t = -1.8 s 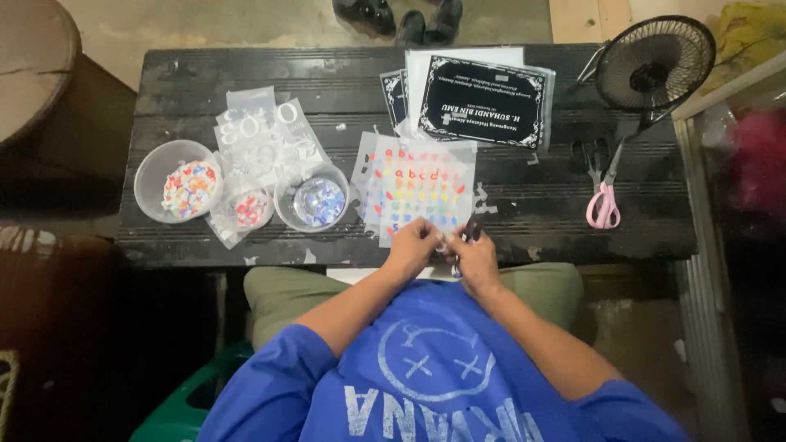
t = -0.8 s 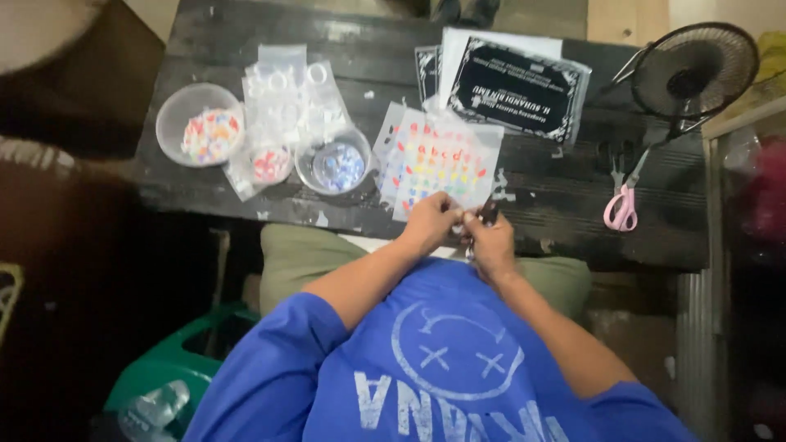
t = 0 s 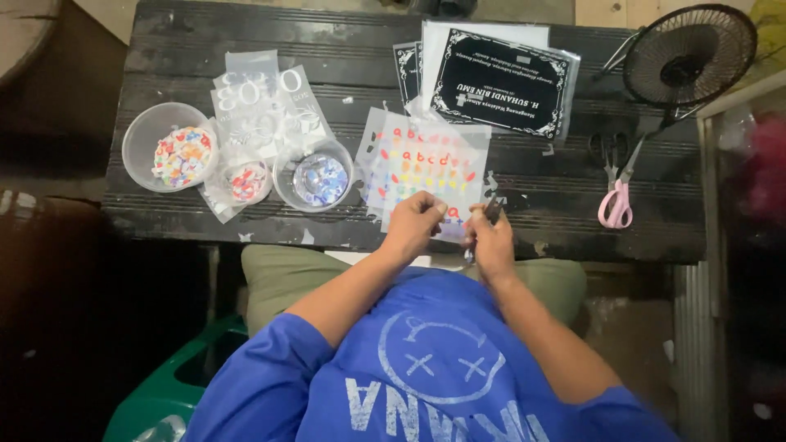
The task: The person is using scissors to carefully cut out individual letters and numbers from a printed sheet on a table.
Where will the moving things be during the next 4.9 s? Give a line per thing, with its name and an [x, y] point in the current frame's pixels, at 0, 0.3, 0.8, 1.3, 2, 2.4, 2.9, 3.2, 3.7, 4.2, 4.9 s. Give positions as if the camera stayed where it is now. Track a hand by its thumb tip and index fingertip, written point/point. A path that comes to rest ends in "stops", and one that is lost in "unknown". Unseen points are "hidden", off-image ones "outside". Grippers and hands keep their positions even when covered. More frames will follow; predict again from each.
small metal scissors: [486, 221] [482, 212] [466, 223] [472, 224] [459, 217] [460, 217] [484, 208] [473, 215] [486, 211] [486, 212] [461, 225]
small clear film piece with red letter: [453, 215] [454, 176] [454, 191] [453, 193] [462, 199] [462, 199] [468, 203] [457, 214] [455, 202] [453, 204] [444, 194]
left hand: [441, 209]/[443, 211] [443, 174]/[441, 170] [444, 189]/[442, 187] [442, 194]/[443, 188] [452, 200]/[453, 202] [446, 200]/[450, 199] [445, 211]/[461, 203] [453, 214]/[458, 201] [450, 206]/[451, 209] [450, 204]/[451, 204] [439, 189]/[440, 191]
right hand: [473, 211]/[470, 213] [489, 202]/[465, 195] [471, 218]/[450, 212] [475, 217]/[455, 211] [464, 214]/[453, 240] [467, 211]/[452, 233] [466, 211]/[476, 196] [458, 223]/[458, 218] [469, 211]/[472, 211] [466, 212]/[473, 211] [464, 215]/[443, 220]

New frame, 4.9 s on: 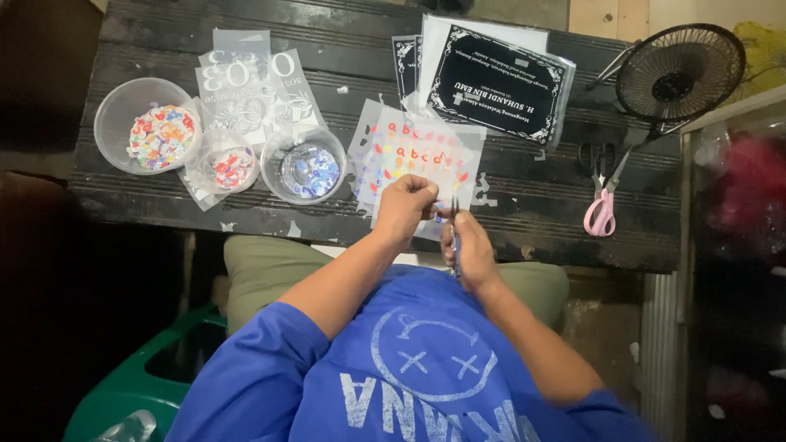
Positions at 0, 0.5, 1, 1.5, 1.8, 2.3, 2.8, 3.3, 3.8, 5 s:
small clear film piece with red letter: [440, 194] [445, 199] [441, 196] [446, 200] [449, 201] [449, 202] stops
left hand: [435, 189]/[435, 190] [447, 198]/[443, 202] [436, 194]/[435, 201] [446, 201]/[443, 210] [446, 200]/[443, 211] [447, 202]/[444, 212] [447, 204]/[444, 214] stops
right hand: [460, 216]/[437, 220] [455, 209]/[441, 238] [458, 217]/[439, 220] [455, 214]/[445, 238] stops

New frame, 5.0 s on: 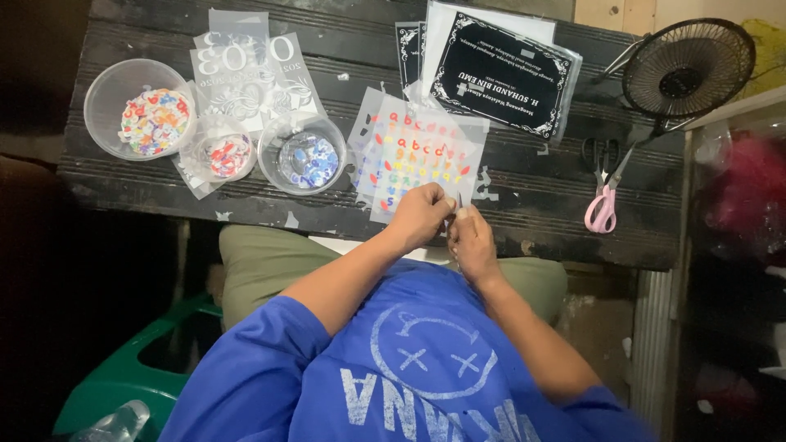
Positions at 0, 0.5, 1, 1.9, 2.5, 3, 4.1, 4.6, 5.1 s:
small clear film piece with red letter: [454, 201] [455, 203] [453, 202] [454, 204] [454, 204] [455, 205] [455, 206] [439, 197] [439, 197]
left hand: [452, 202]/[445, 212] [451, 203]/[446, 212] [451, 203]/[444, 212] [450, 204]/[444, 213] [450, 205]/[444, 215] [451, 205]/[445, 214] [449, 207]/[443, 215] [437, 200]/[432, 205] [437, 199]/[436, 195]

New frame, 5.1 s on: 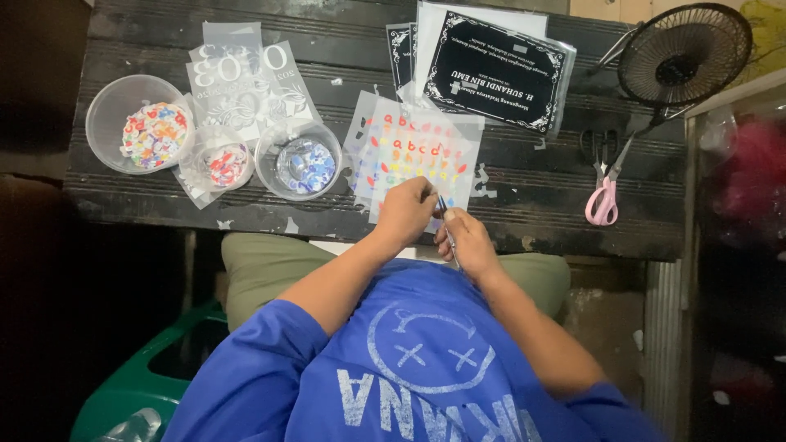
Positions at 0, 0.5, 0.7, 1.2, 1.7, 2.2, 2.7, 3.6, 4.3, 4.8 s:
small metal scissors: [447, 222] [452, 216] [454, 213] stops
small clear film piece with red letter: [436, 196] [447, 205] stops
left hand: [434, 198]/[433, 194] [444, 208]/[439, 217] [447, 211]/[441, 220] [443, 211]/[439, 221] [444, 209]/[439, 218] [444, 205]/[438, 215] [445, 209]/[437, 218] stops
right hand: [447, 213]/[435, 235] [457, 211]/[445, 229] stops

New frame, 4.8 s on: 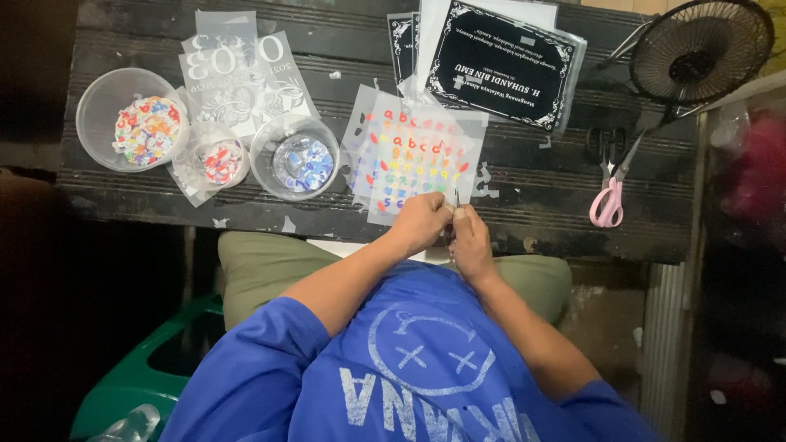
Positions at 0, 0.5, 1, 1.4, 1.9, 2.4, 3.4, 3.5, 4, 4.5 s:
small metal scissors: [457, 209] [457, 209] [457, 209] [458, 206] [457, 200] [477, 220] [478, 211] [469, 218] [449, 218] [448, 212]
small clear film piece with red letter: [452, 210] [452, 210] [452, 211] [451, 209] [451, 201] [448, 202] [443, 204] [435, 192] [435, 183] [443, 191]
left hand: [449, 211]/[436, 221] [448, 213]/[440, 224] [449, 214]/[440, 223] [448, 213]/[439, 222] [448, 206]/[440, 213] [409, 187]/[413, 193] [443, 203]/[445, 206] [435, 192]/[437, 197] [432, 182]/[433, 190] [440, 191]/[440, 199]
right hand: [462, 209]/[448, 228] [462, 210]/[449, 228] [462, 210]/[449, 228] [463, 207]/[449, 223] [459, 199]/[447, 215] [490, 199]/[469, 199] [459, 205]/[465, 197] [479, 198]/[457, 199] [451, 207]/[431, 218] [453, 206]/[439, 223]

